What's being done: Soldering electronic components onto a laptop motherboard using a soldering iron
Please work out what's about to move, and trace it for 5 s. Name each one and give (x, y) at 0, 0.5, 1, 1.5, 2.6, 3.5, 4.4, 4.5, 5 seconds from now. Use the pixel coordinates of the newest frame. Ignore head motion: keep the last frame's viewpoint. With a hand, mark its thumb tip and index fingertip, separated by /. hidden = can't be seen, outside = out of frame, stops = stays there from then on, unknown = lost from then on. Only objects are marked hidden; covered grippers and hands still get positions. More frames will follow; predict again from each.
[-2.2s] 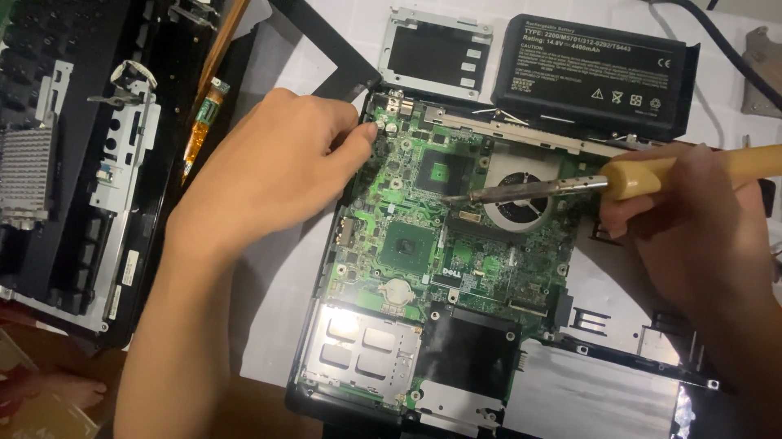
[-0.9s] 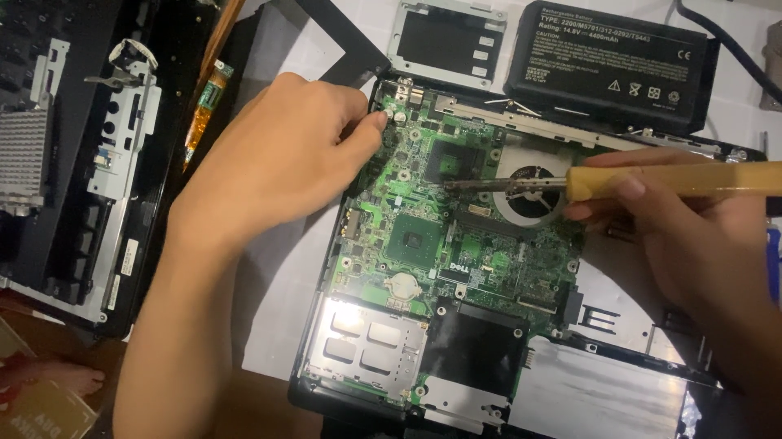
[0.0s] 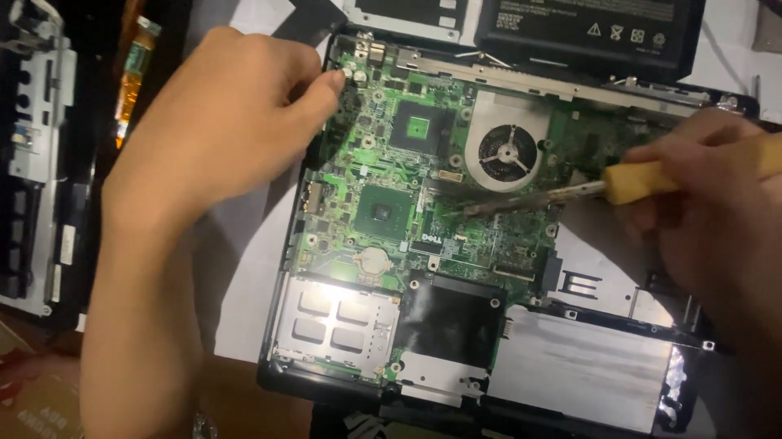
yellow-handled soldering iron: (621, 184) (614, 191) (611, 191) (614, 192) (609, 196) (609, 192) (614, 194) stops
right hand: (653, 150)/(649, 181) (651, 160)/(641, 182) (641, 169)/(627, 172) (624, 184)/(642, 169) (659, 215)/(621, 174) (660, 194)/(637, 169) (667, 180)/(642, 167) (639, 173)/(642, 214) (650, 170)/(639, 168)

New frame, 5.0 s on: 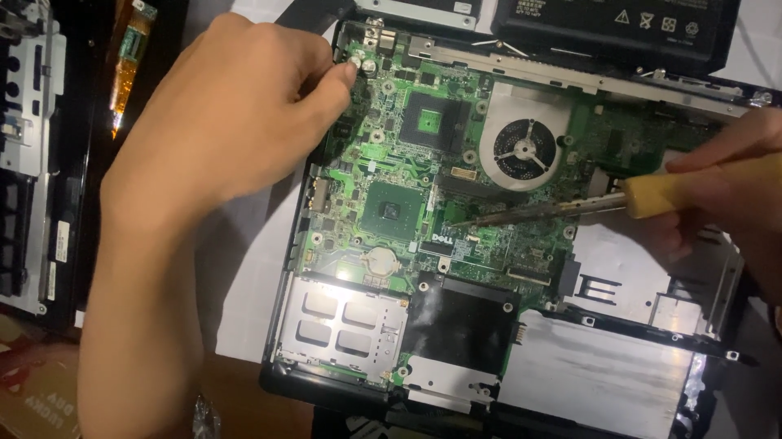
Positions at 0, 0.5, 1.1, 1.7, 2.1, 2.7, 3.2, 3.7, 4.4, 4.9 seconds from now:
yellow-handled soldering iron: (640, 196) (633, 193) (631, 187) (634, 184) (683, 179) (662, 185) (669, 185) stops
right hand: (679, 168)/(667, 166) (655, 169)/(660, 221) (682, 169)/(669, 163) (684, 167)/(671, 167) (707, 169)/(692, 215) (717, 154)/(713, 168) (674, 227)/(710, 167) (718, 149)/(727, 156) (721, 159)/(733, 177) (722, 153)/(730, 175)

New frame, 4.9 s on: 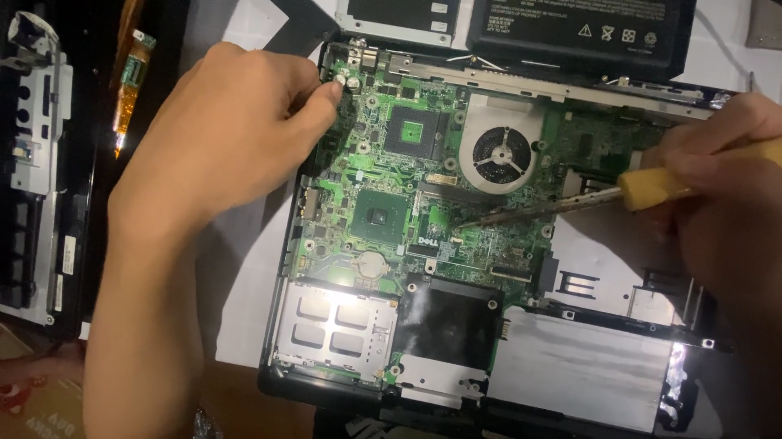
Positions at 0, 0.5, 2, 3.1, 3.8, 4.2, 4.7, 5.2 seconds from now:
yellow-handled soldering iron: (635, 189) (635, 188) (638, 192) (638, 192) (643, 194) (647, 189) (641, 192) (652, 192)
right hand: (678, 152)/(687, 172) (676, 152)/(694, 170) (681, 159)/(704, 179) (694, 160)/(687, 185) (707, 185)/(683, 176) (653, 187)/(686, 160) (706, 174)/(681, 176) (649, 183)/(688, 151)

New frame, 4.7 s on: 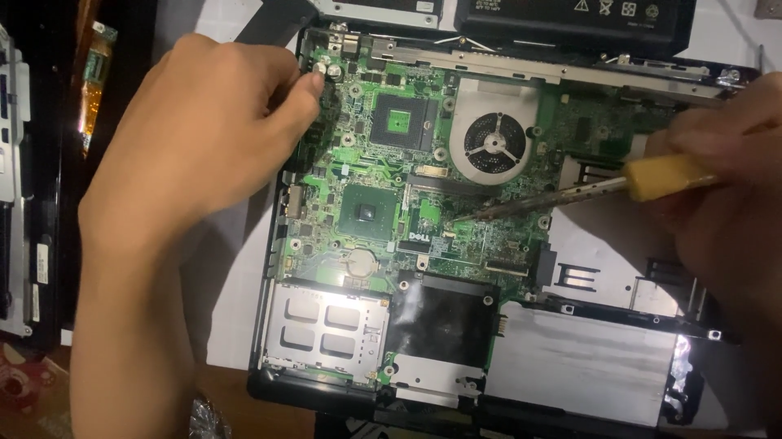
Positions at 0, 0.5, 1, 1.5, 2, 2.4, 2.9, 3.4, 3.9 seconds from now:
right hand: (712, 159)/(685, 161) (651, 169)/(692, 134) (669, 177)/(686, 142) (686, 155)/(688, 157) (689, 163)/(686, 157) (670, 177)/(693, 153) (579, 228)/(688, 147) (685, 151)/(696, 165) (686, 153)/(681, 138)

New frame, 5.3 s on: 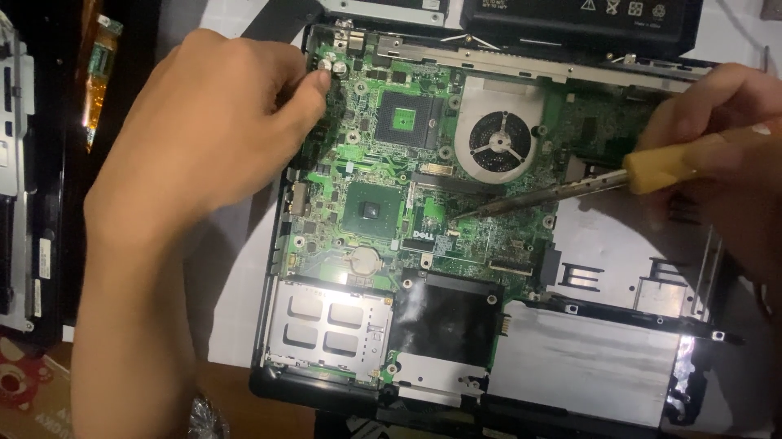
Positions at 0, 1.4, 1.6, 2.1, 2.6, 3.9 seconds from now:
yellow-handled soldering iron: (641, 172) (636, 169) (640, 171) (640, 175) (644, 180) (653, 206)
right hand: (685, 152)/(679, 135) (689, 147)/(678, 142) (687, 137)/(694, 137) (688, 137)/(703, 141) (725, 131)/(706, 153) (652, 206)/(704, 160)

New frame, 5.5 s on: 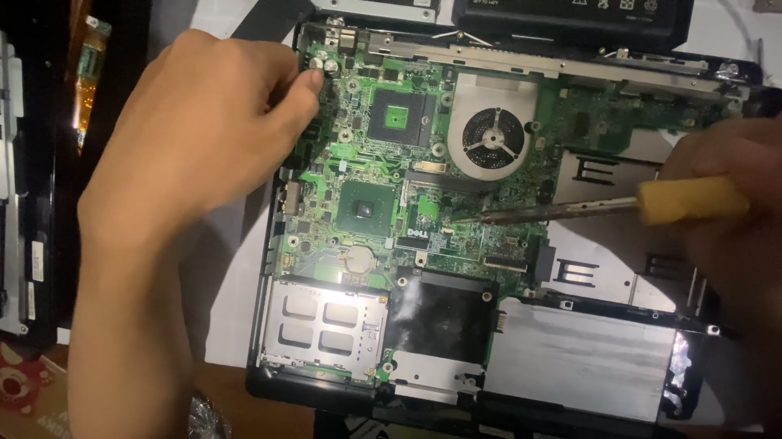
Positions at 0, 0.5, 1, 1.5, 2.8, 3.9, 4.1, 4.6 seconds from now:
yellow-handled soldering iron: (654, 202) (654, 207) (655, 224) (643, 255) (642, 209) stops
right hand: (648, 170)/(668, 189) (679, 185)/(679, 191) (677, 242)/(690, 204) (709, 227)/(670, 259) (678, 194)/(695, 172) (683, 209)/(685, 176) (661, 194)/(684, 170) (672, 210)/(684, 174)

